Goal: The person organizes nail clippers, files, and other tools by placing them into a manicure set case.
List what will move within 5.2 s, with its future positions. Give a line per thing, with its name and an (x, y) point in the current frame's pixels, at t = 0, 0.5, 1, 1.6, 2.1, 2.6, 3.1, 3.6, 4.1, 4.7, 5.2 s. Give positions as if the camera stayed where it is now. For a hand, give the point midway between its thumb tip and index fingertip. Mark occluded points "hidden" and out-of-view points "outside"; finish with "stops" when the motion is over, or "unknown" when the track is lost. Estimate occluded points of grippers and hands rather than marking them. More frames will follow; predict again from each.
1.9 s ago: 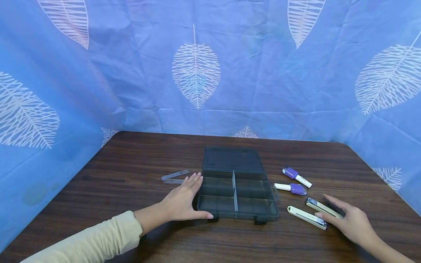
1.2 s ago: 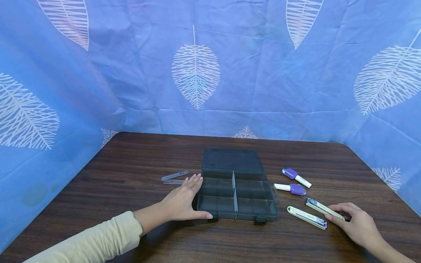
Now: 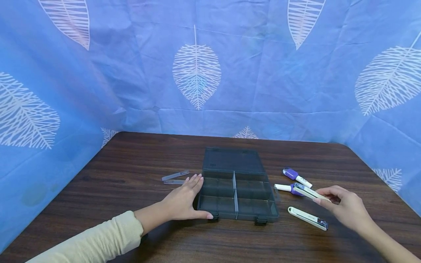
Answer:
cream nail clipper: (312, 194) (288, 185) (264, 181) (251, 179) (249, 182) stops
right hand: (321, 198) (296, 188) (271, 182) (257, 181) (255, 185) (259, 185) (259, 176) (275, 175) (285, 184) (302, 205) (322, 219)

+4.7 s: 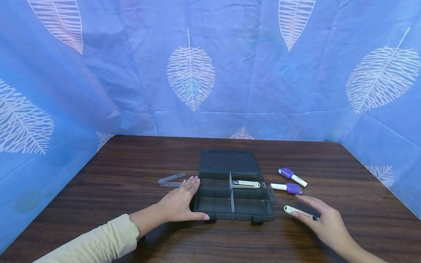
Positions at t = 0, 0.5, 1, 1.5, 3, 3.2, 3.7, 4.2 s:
cream nail clipper: (302, 215) (302, 215) (305, 216) (305, 219) (285, 193) (279, 188) (260, 183) (250, 187)
right hand: (298, 204) (319, 217) (319, 222) (320, 225) (302, 199) (295, 193) (274, 187) (263, 186)

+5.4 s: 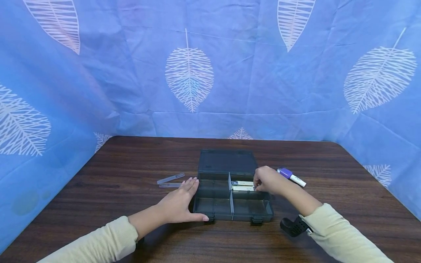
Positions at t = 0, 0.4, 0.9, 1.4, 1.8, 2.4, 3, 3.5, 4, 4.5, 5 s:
purple nail polish bottle: (288, 187) (288, 187) (288, 187) (287, 187) (286, 187) (286, 187) (284, 188) (282, 182) (280, 175) (273, 182) (267, 189)
right hand: (259, 190) (262, 179) (284, 175) (294, 183) (297, 187) (298, 190) (297, 192) (296, 187) (295, 181) (287, 186) (281, 192)

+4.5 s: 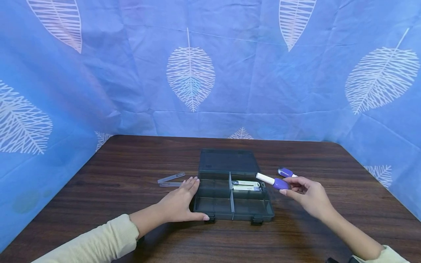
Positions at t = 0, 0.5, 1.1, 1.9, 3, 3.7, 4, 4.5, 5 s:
purple nail polish bottle: (274, 182) (268, 189) (259, 197) (250, 201) stops
right hand: (288, 186) (281, 192) (272, 199) (261, 204) (274, 182) (301, 168) (304, 171) (304, 176) (306, 180)

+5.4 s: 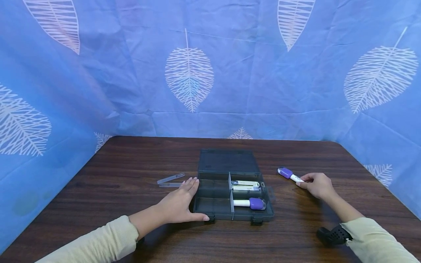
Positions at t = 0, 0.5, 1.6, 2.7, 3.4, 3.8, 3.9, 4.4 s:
purple nail polish bottle: (291, 175) (292, 177) (289, 180) (279, 180) (265, 192) (257, 200) (257, 201) (254, 207)
right hand: (305, 182) (306, 184) (304, 184) (294, 182) (279, 194) (272, 201) (271, 201) (265, 204)

